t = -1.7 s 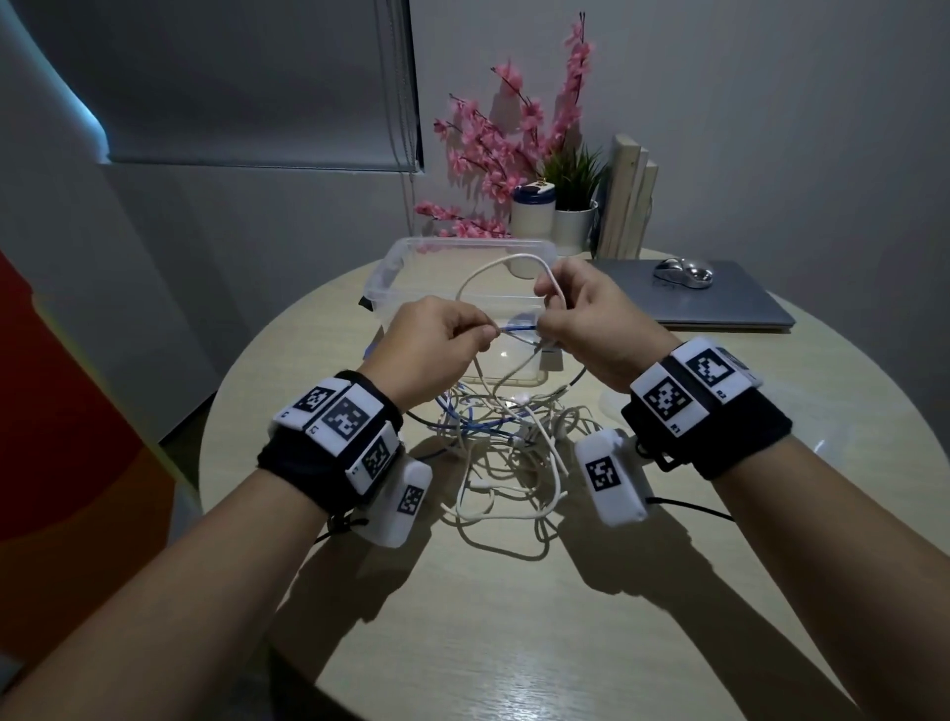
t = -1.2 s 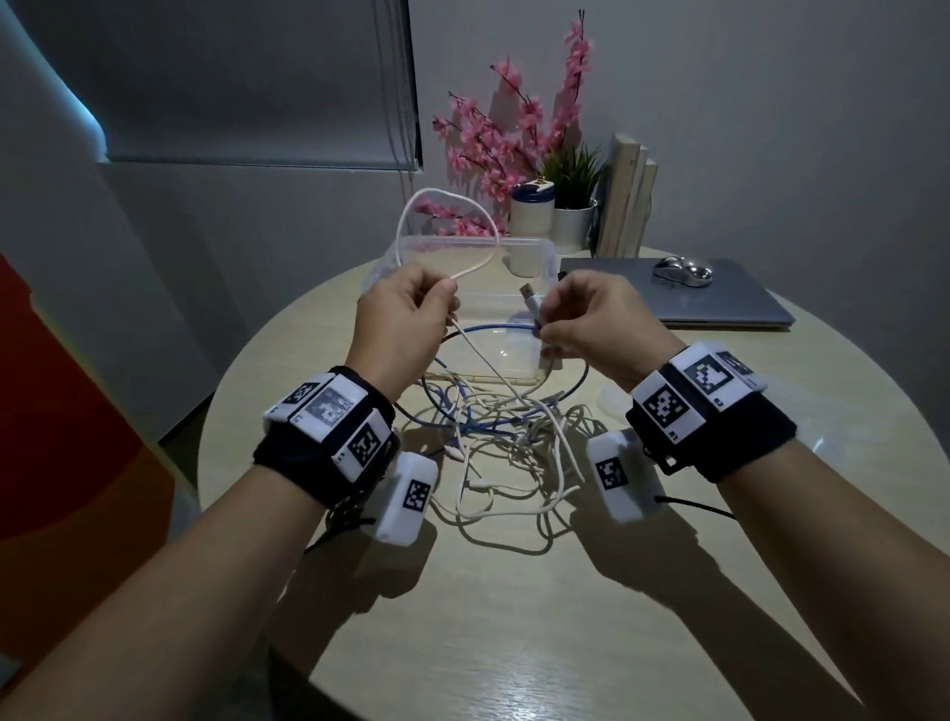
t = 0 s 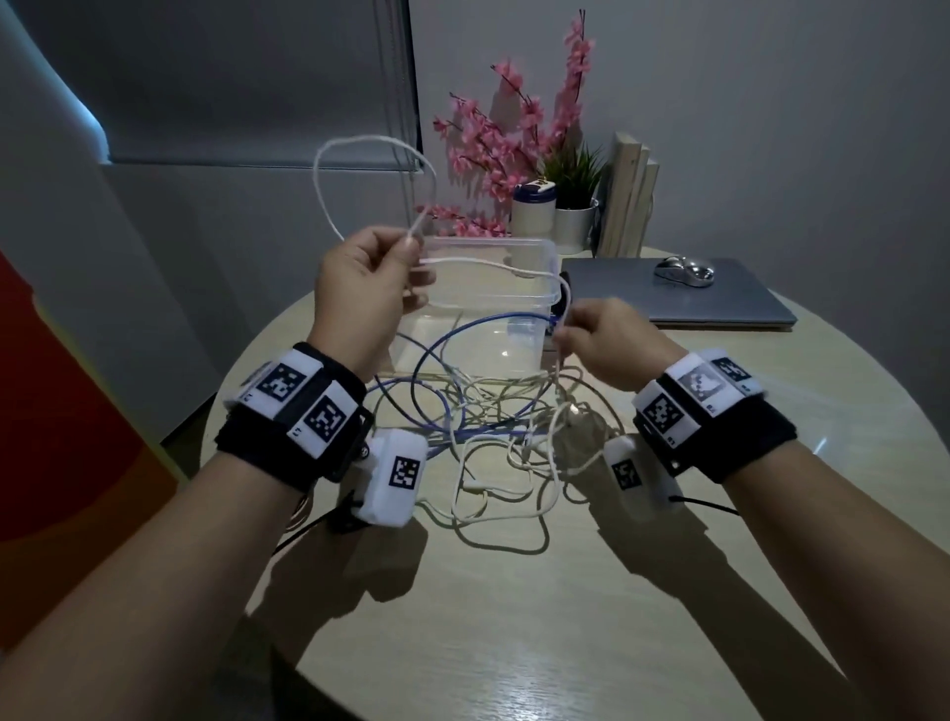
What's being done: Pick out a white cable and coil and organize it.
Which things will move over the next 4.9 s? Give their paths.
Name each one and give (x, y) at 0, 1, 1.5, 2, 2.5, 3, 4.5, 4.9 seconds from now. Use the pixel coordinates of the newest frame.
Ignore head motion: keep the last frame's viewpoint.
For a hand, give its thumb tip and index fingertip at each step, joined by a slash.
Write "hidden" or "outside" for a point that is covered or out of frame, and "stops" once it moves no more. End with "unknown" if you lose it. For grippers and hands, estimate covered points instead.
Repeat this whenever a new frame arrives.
white USB cable: (430, 256) (480, 252) (476, 270) (506, 282) (478, 223) (533, 309) (536, 333) (487, 312)
blue cable: (468, 384) (505, 434) stops
left hand: (408, 245)/(422, 246) (470, 312)/(477, 288) (426, 252)/(396, 216) (497, 379)/(480, 327) (479, 265)/(436, 241) (513, 372)/(517, 384) (512, 374)/(507, 388) (471, 256)/(469, 282)
right hand: (555, 327)/(555, 343) (577, 273)/(573, 282) (571, 265)/(564, 294) (590, 223)/(581, 257) (557, 247)/(550, 281) (570, 232)/(552, 227) (532, 283)/(516, 311) (497, 323)/(505, 359)

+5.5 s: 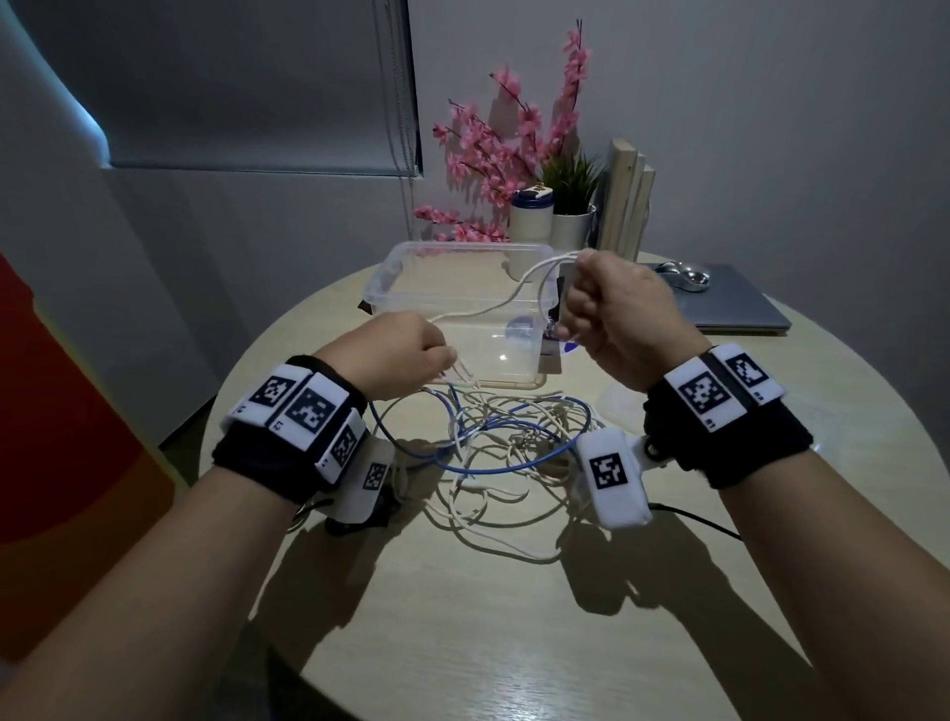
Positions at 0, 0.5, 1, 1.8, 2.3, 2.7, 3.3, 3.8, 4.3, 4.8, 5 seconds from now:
white USB cable: (520, 285) (596, 264) (591, 307) (533, 293) (554, 292) (506, 318) (518, 326) (532, 290) (509, 304) (494, 314) (508, 316)
left hand: (458, 344)/(443, 372) (482, 366)/(478, 374) (509, 358)/(496, 375) (499, 344)/(507, 355) (500, 383)/(492, 401) (485, 286)/(483, 302) (494, 298)/(498, 329) (454, 312)/(463, 326) (496, 273)/(515, 284) (505, 308)/(496, 289) (520, 327)/(519, 328)
right hand: (574, 260)/(594, 287) (631, 214)/(614, 223) (614, 255)/(592, 267) (557, 250)/(543, 290) (545, 279)/(533, 298) (513, 293)/(516, 339) (537, 281)/(526, 312) (562, 241)/(551, 277) (536, 269)/(529, 304) (517, 318)/(514, 342) (527, 308)/(521, 327)

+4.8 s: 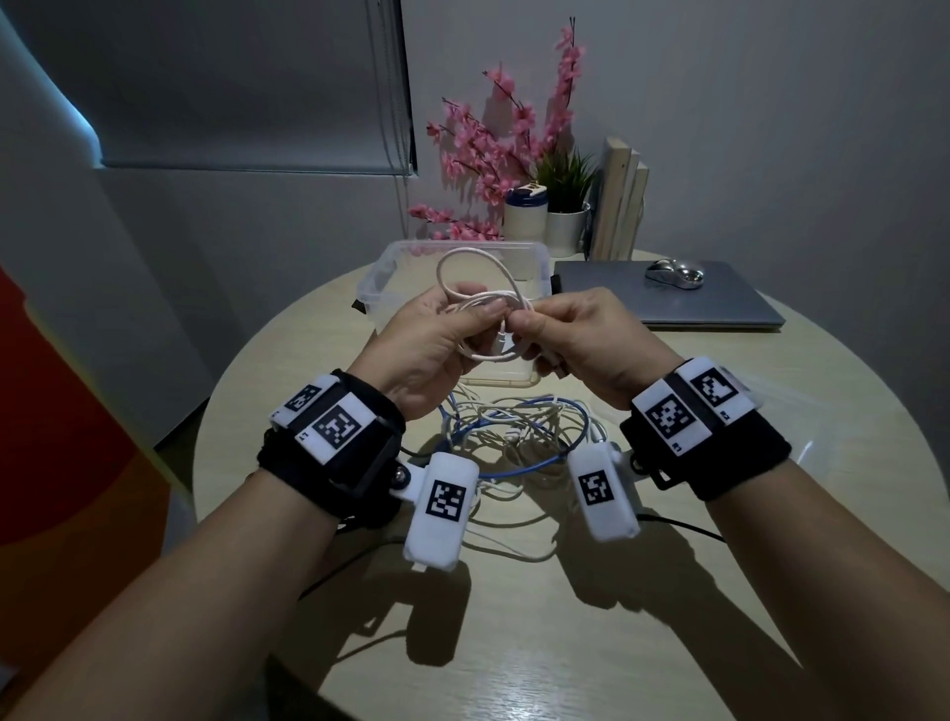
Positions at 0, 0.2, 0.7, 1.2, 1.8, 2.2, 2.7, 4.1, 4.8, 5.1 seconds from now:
white USB cable: (487, 312) (501, 314) (499, 306) (492, 308) (496, 295) (477, 306) (485, 305) (515, 296) (519, 300) (508, 302)
left hand: (497, 306)/(488, 287) (512, 325)/(511, 326) (488, 321)/(479, 309) (477, 321)/(459, 311) (480, 334)/(459, 301) (488, 324)/(465, 297) (496, 330)/(494, 308) (495, 353)/(494, 361) (455, 363)/(450, 361) (431, 304)/(444, 312)
right hand: (510, 316)/(507, 341) (520, 306)/(514, 325) (519, 303)/(512, 311) (511, 304)/(502, 309) (519, 300)/(508, 310) (504, 314)/(492, 315) (511, 312)/(497, 316) (537, 285)/(532, 305) (545, 281)/(536, 288) (533, 284)/(524, 294)

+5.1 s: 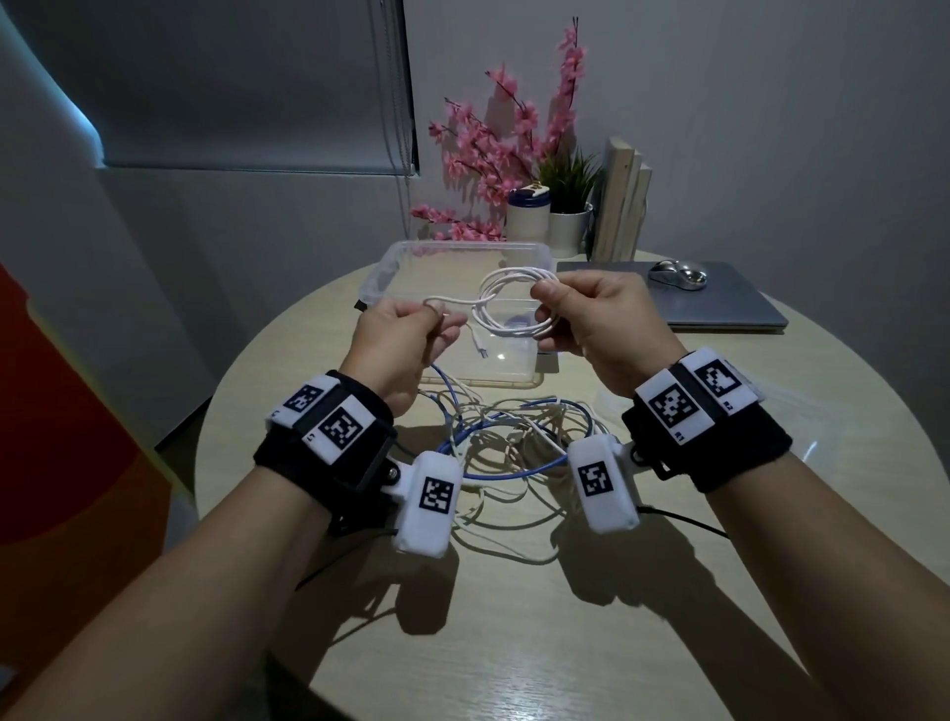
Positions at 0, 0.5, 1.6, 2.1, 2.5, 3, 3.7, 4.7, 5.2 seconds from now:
white USB cable: (512, 303) (508, 309) (512, 313) (504, 310) (501, 306) (494, 327) (493, 331) (512, 346) (512, 358)
left hand: (434, 305)/(448, 313) (458, 286)/(489, 294) (518, 337)/(529, 351) (534, 377)/(529, 375) (514, 377)/(520, 366) (502, 352)/(513, 338) (478, 308)/(485, 338) (490, 330)/(501, 355) (494, 305)/(509, 345)
right hand: (538, 285)/(528, 295) (532, 294)/(520, 305) (529, 289)/(520, 299) (526, 291)/(520, 303) (527, 287)/(519, 302) (515, 313)/(510, 327) (511, 310)/(502, 333) (512, 329)/(515, 309) (500, 336)/(500, 323)

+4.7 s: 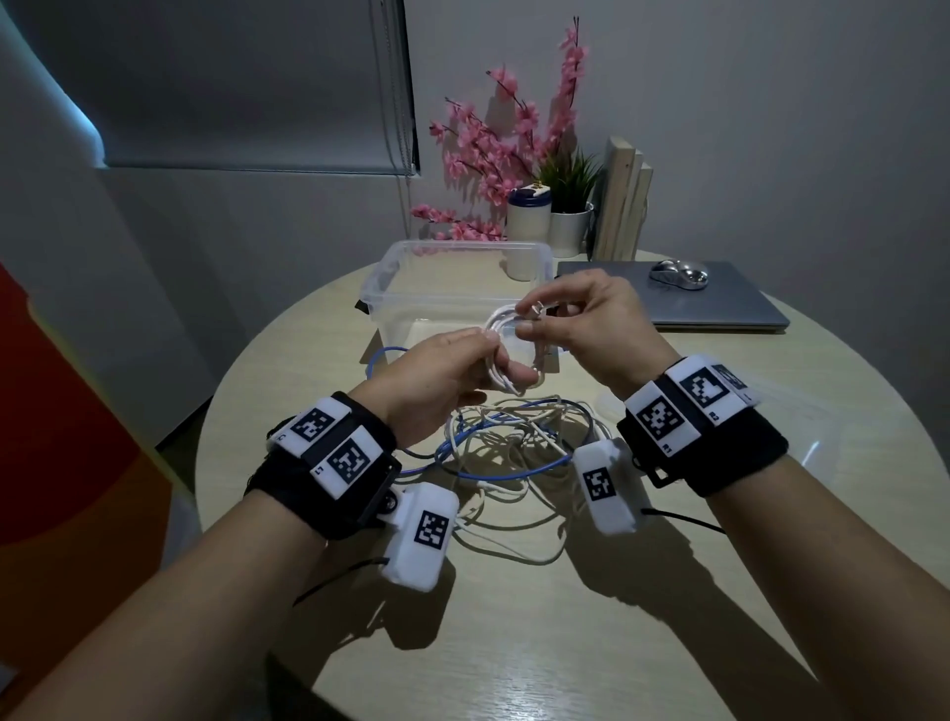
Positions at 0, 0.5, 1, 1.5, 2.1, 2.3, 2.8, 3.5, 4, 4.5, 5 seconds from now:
white USB cable: (512, 346) (512, 358) (497, 356) (514, 342) (494, 350) (496, 349) (517, 355) (513, 365) (494, 385) (511, 365) (512, 374)
left hand: (491, 330)/(502, 355) (494, 305)/(509, 345) (479, 302)/(489, 338) (483, 303)/(499, 340) (445, 322)/(456, 330) (432, 317)/(444, 318) (483, 339)/(486, 343) (489, 330)/(501, 339) (484, 344)/(492, 337) (477, 328)/(489, 314) (502, 366)/(497, 348)
right hand: (513, 328)/(515, 309) (500, 336)/(501, 323) (489, 351)/(485, 324) (517, 300)/(531, 295) (519, 320)/(517, 323) (521, 319)/(525, 320) (532, 321)/(524, 333) (514, 327)/(510, 331) (492, 353)/(489, 359) (516, 326)/(512, 338) (507, 323)/(502, 335)

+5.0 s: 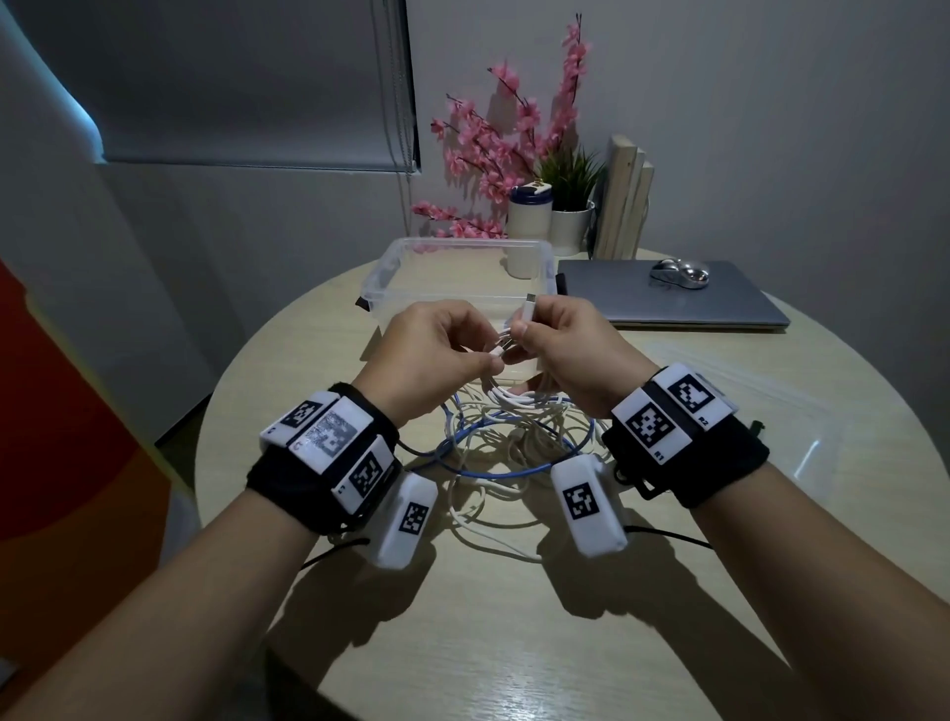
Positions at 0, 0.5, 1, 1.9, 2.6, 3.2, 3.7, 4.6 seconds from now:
white USB cable: (514, 372) (508, 381) (511, 383) (497, 384) (495, 370) (498, 365) (478, 360) (504, 364)
left hand: (504, 364)/(499, 346) (504, 382)/(491, 363) (506, 385)/(498, 381) (487, 368)/(471, 361) (481, 342)/(470, 336) (486, 346)/(475, 330) (461, 341)/(468, 337) (491, 350)/(489, 334)
right hand: (509, 321)/(504, 333) (501, 335)/(493, 347) (498, 341)/(493, 357) (494, 353)/(505, 362) (491, 348)/(500, 346) (506, 325)/(512, 330) (510, 317)/(503, 324) (516, 355)/(528, 326)

